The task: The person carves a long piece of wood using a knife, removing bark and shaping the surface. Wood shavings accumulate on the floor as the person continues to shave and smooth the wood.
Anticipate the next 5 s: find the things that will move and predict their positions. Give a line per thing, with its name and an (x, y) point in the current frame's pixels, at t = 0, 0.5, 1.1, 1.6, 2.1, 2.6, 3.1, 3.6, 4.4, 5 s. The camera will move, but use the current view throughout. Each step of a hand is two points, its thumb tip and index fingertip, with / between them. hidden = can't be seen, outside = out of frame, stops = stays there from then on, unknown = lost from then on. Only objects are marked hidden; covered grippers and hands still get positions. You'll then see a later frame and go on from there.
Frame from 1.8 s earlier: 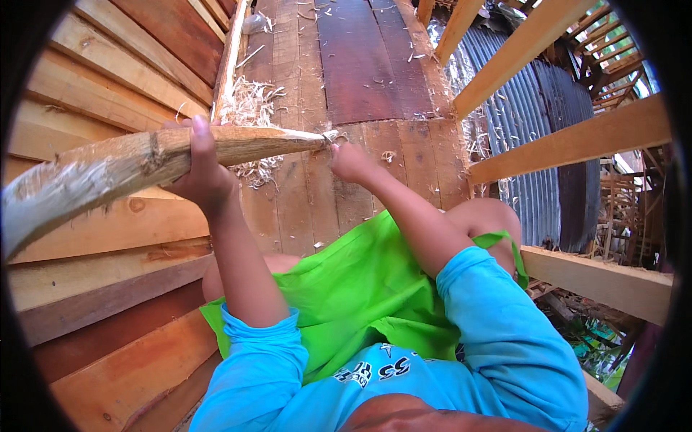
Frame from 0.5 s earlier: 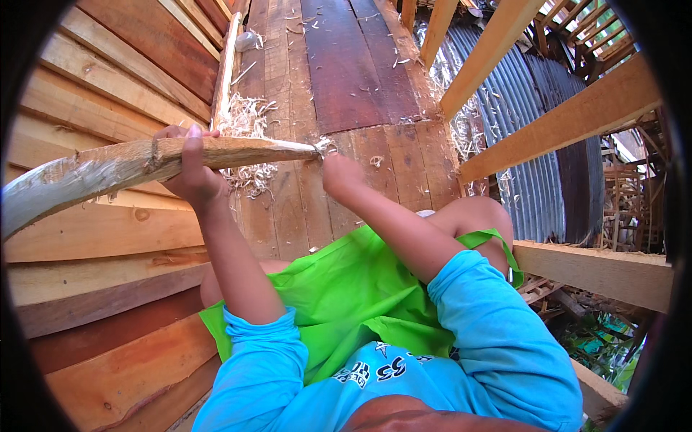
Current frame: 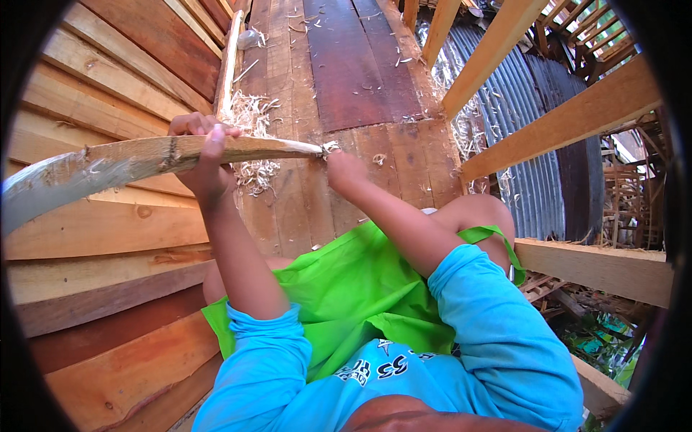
long wooden stick: (173, 154) (166, 171) (167, 164) (170, 172) (144, 191) (140, 197) (132, 216) (128, 226) (128, 229) (121, 237)
carving knife: (324, 153) (323, 152) (319, 154) (331, 160) (336, 140) (350, 145) (367, 155) (357, 158) (338, 163) (338, 163)
small clump of wood shavings: hidden hidden hidden hidden (330, 160) (330, 160) (330, 160) (330, 160) (304, 175) (307, 181)
left hand: (217, 130)/(198, 132) (177, 149)/(166, 154) (187, 134)/(172, 143) (179, 145)/(167, 154) (144, 166)/(134, 175) (136, 170)/(128, 178) (112, 198)/(104, 206) (102, 212)/(97, 218) (96, 225)/(96, 223) (96, 228)/(94, 231)
right hand: (336, 165)/(337, 164) (330, 168)/(332, 167) (333, 172)/(335, 170) (344, 174)/(344, 174) (335, 152)/(341, 149) (350, 170)/(355, 166) (362, 178)/(368, 173) (353, 187)/(358, 179) (325, 203)/(293, 162) (311, 179)/(306, 176)

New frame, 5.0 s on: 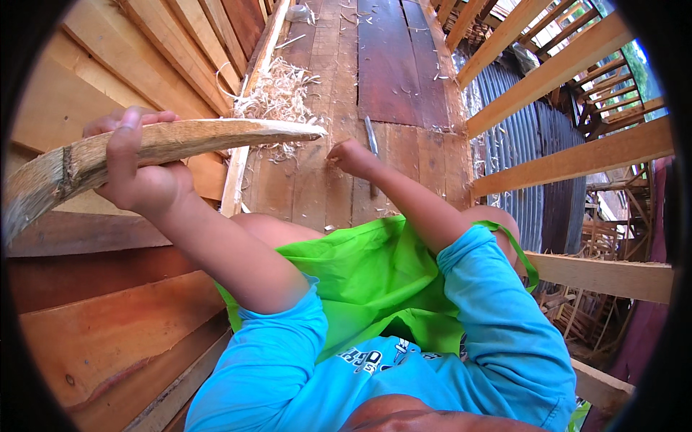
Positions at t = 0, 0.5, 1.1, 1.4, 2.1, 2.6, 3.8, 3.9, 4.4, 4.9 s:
long wooden stick: (157, 143) (146, 146) (153, 121) (174, 107) (212, 105) (199, 105) (165, 127) (161, 128) (153, 135) (164, 123)
carving knife: (373, 148) (373, 148) (373, 140) (382, 122) (370, 124) (387, 121) (327, 50) (291, 45) (253, 55) (330, 37)
small clump of wood shavings: (333, 161) (290, 44) hidden hidden hidden hidden hidden hidden hidden hidden
left hand: (128, 117)/(120, 124) (134, 114)/(127, 121) (171, 88)/(156, 100) (204, 74)/(185, 84) (212, 77)/(204, 77) (215, 75)/(201, 77) (176, 93)/(161, 97) (173, 95)/(154, 104) (163, 104)/(146, 108) (173, 91)/(158, 95)
right hand: (335, 161)/(330, 157) (300, 41)/(314, 30) (368, 158)/(377, 156) (385, 143)/(384, 145) (373, 126)/(379, 146) (390, 120)/(389, 134) (333, 54)/(344, 70) (299, 52)/(315, 60) (269, 53)/(270, 54) (337, 62)/(339, 60)

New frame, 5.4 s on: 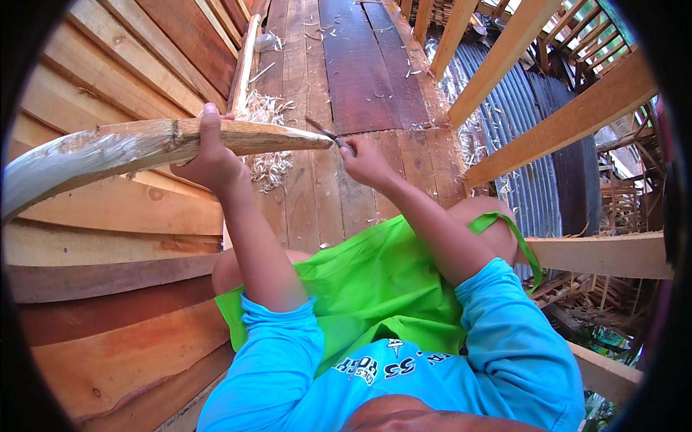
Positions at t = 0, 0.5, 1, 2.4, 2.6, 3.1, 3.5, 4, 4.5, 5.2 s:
long wooden stick: (184, 141) (202, 114) (211, 126) (217, 136) (211, 140) (210, 135) (207, 140) (199, 142) (206, 136) (199, 142)
carving knife: (330, 134) (328, 139) (307, 132) (326, 143) (288, 146) (330, 145) (335, 151) (312, 148) (325, 139) (304, 145)
left hand: (210, 106)/(193, 114) (215, 99)/(198, 87) (196, 114)/(173, 86) (202, 136)/(193, 115) (202, 137)/(192, 117) (203, 133)/(196, 95) (198, 131)/(192, 101) (192, 130)/(183, 107) (199, 130)/(192, 100) (188, 133)/(182, 106)
right hand: (342, 154)/(345, 148) (329, 149)/(334, 145) (316, 148)/(318, 153) (328, 149)/(332, 168) (310, 151)/(318, 172) (331, 151)/(333, 164) (336, 153)/(339, 170) (321, 153)/(325, 173) (328, 137)/(332, 152) (321, 155)/(324, 167)

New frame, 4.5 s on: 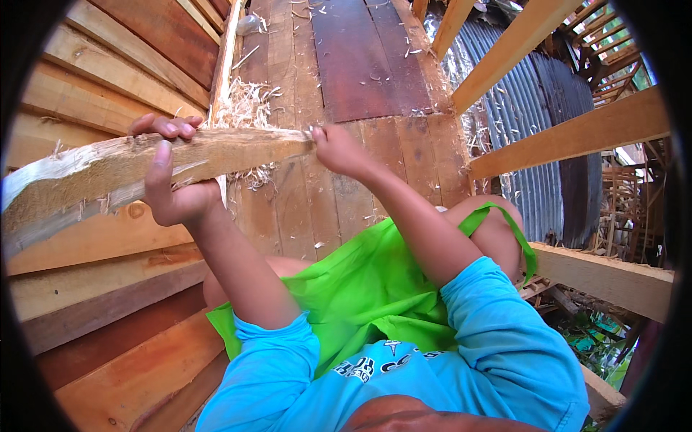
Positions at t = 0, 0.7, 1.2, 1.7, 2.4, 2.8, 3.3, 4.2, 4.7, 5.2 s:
long wooden stick: (168, 162) (163, 166) (167, 165) (168, 168) (164, 173) (168, 172) (161, 178) (163, 181) (127, 224) (110, 240)
carving knife: (314, 132) (291, 140) (275, 131) (328, 111) (312, 129) (315, 119) (331, 89) (360, 92) (380, 67) (183, 78)
left hand: (158, 158)/(148, 121) (149, 160)/(140, 127) (152, 163)/(141, 129) (149, 174)/(141, 128) (141, 174)/(135, 134) (145, 178)/(136, 133) (136, 185)/(126, 140) (117, 202)/(108, 155) (104, 226)/(94, 176) (98, 239)/(86, 190)
right hand: (316, 131)/(322, 145) (309, 152)/(314, 163) (302, 157)/(314, 160) (330, 121)/(336, 130) (321, 137)/(326, 160) (318, 126)/(329, 150) (333, 109)/(338, 114) (351, 119)/(357, 124) (365, 92)/(374, 98) (204, 94)/(213, 79)

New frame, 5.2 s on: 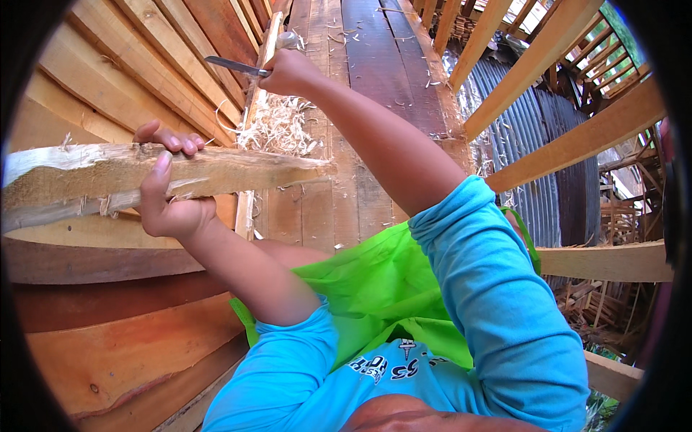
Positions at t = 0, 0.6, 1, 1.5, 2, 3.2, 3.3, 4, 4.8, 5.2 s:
long wooden stick: (168, 173) (172, 170) (176, 170) (184, 172) (178, 178) (172, 183) (172, 180) (191, 152) (234, 125) (244, 122)
carving knife: (242, 68) (303, 94) (324, 134) (357, 107) (303, 56) (315, 105) (287, 97) (330, 128) (307, 129) (312, 126)
left hand: (158, 166)/(157, 120) (155, 166)/(151, 123) (153, 169)/(151, 122) (141, 178)/(139, 132) (149, 175)/(147, 128) (140, 177)/(134, 136) (142, 176)/(136, 136) (185, 143)/(178, 105) (229, 116)/(219, 92) (228, 110)/(218, 91)
right hand: (260, 86)/(268, 76) (304, 122)/(312, 116) (335, 160)/(337, 152) (358, 134)/(363, 135) (299, 84)/(306, 87) (321, 120)/(341, 124) (290, 113)/(311, 115) (348, 144)/(352, 145) (330, 147)/(330, 163) (329, 143)/(333, 167)

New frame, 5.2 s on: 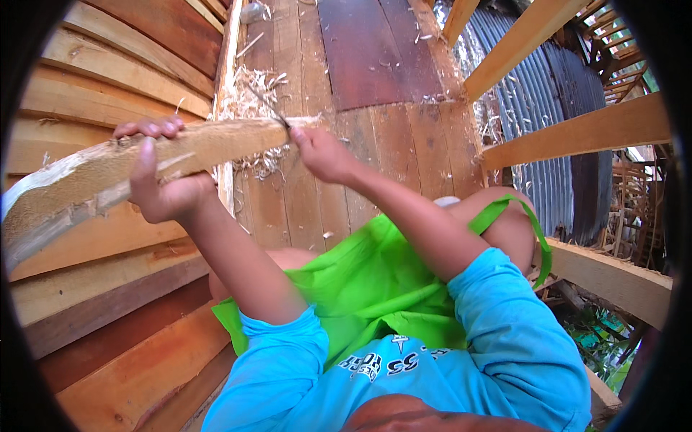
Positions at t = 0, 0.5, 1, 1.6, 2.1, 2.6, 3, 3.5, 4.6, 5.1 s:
long wooden stick: (168, 154) (157, 169) (159, 157) (161, 159) (163, 153) (160, 157) (158, 162) (157, 166) (162, 159) (165, 152)
carving knife: (275, 112) (267, 130) (272, 115) (259, 129) (306, 123) (308, 128) (305, 126) (291, 132) (276, 128) (312, 123)
left hand: (143, 152)/(132, 129) (128, 165)/(120, 155) (137, 149)/(126, 138) (139, 147)/(124, 135) (144, 139)/(128, 128) (140, 144)/(126, 129) (130, 150)/(123, 145) (130, 157)/(120, 149) (142, 143)/(130, 131) (136, 146)/(126, 135)
right hand: (296, 129)/(307, 153) (289, 143)/(299, 155) (290, 136)/(296, 149) (280, 138)/(291, 156) (305, 128)/(312, 145) (310, 131)/(319, 147) (307, 133)/(319, 151) (307, 141)/(315, 148) (297, 137)/(307, 148) (312, 132)/(319, 147)

